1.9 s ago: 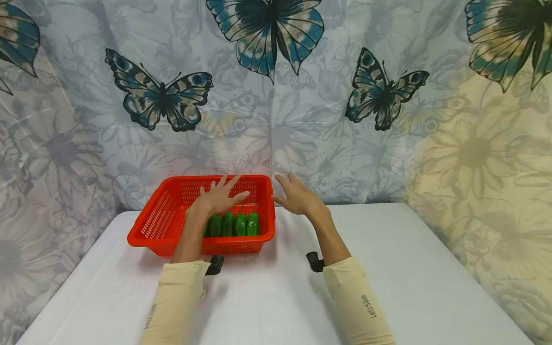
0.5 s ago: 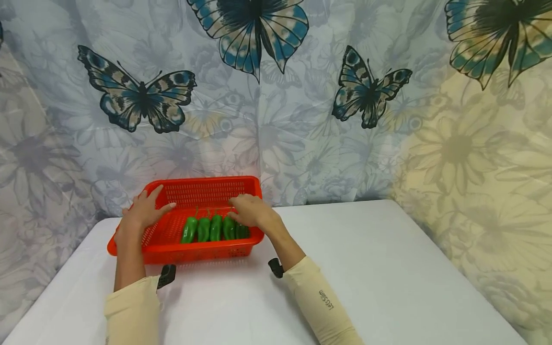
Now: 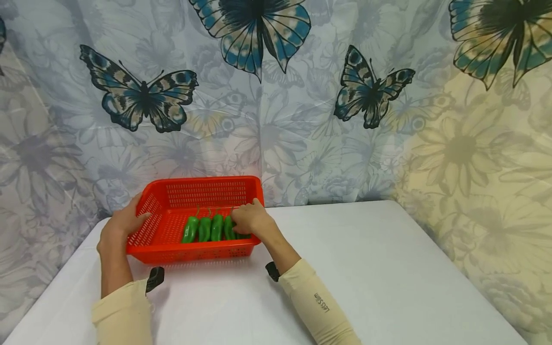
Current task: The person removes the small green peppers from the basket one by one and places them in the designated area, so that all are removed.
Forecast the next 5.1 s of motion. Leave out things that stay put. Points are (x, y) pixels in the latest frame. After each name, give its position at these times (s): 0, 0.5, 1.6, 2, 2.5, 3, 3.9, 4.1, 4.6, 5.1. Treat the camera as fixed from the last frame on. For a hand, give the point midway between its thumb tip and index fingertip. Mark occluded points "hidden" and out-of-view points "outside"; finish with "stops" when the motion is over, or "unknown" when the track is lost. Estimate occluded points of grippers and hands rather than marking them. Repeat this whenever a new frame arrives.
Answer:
small green pepper: (242, 236) hidden hidden hidden hidden hidden (239, 196) (248, 193) (276, 197) (290, 215)
left hand: (149, 205) (142, 217) stops
right hand: (243, 231) (246, 232) (245, 236) (245, 234) (242, 230) (244, 220) (250, 199) (258, 195) (284, 193) (298, 209)

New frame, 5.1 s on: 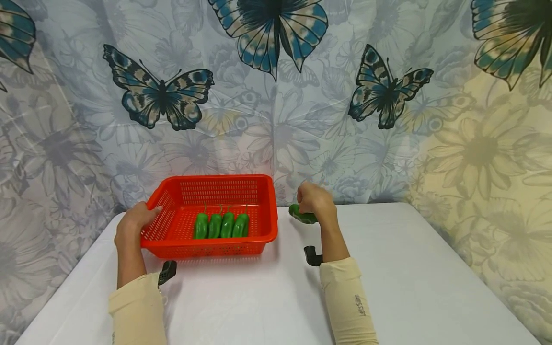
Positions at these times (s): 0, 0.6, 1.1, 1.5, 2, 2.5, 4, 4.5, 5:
small green pepper: (303, 215) (302, 224) (296, 228) stops
right hand: (310, 209) (305, 215) (302, 217) (302, 218) (302, 219) (300, 217) (245, 235) stops

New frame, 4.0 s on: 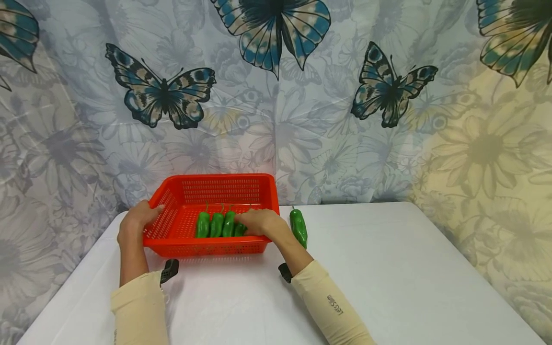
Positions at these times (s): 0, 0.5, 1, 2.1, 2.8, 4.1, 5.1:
small green pepper: (241, 229) (241, 229) (245, 224) (239, 202) (244, 188) (315, 211) (313, 227)
right hand: (247, 234) (246, 235) (249, 233) (248, 208) (259, 196) (323, 213) (321, 223)

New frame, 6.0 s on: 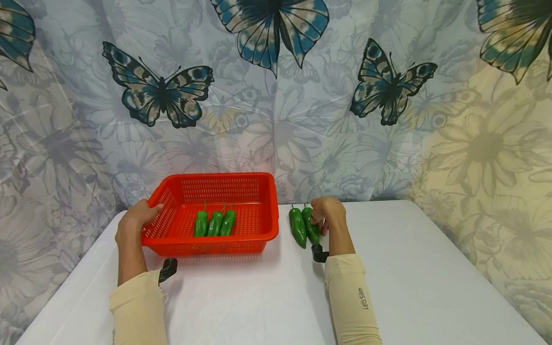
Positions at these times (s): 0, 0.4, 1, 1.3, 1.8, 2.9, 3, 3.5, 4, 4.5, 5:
right hand: (320, 217) (324, 212) (324, 214) (325, 215) (324, 213) (275, 196) (269, 197) (236, 217) (234, 231) (235, 235) (233, 236)

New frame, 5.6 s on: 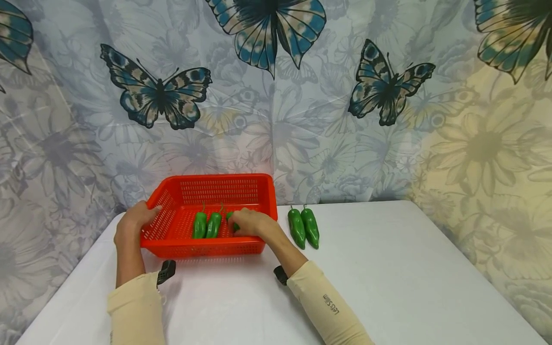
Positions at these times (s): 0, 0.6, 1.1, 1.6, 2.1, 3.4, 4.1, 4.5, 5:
small green pepper: (233, 222) (236, 214) (239, 210) (239, 208) (239, 207) (238, 201) (241, 191) (254, 178) (271, 175)
right hand: (239, 236) (243, 229) (242, 219) (240, 218) (240, 216) (243, 204) (252, 191) (265, 185) (284, 182)

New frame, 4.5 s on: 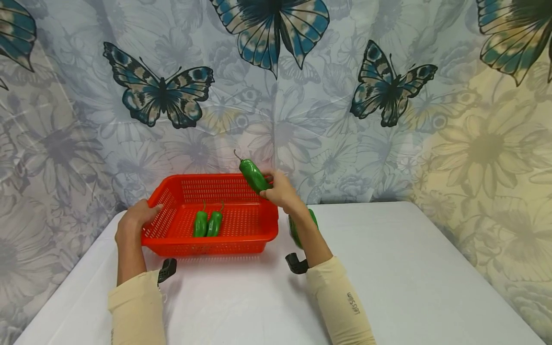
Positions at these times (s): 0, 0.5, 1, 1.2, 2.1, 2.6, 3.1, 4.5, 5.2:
small green pepper: (255, 177) (272, 174) (291, 179) (302, 188) (334, 224) (323, 225) (323, 225) hidden (323, 225)
right hand: (266, 184) (286, 182) (305, 186) (316, 194) (344, 225) (334, 226) (334, 227) (281, 193) (221, 220)

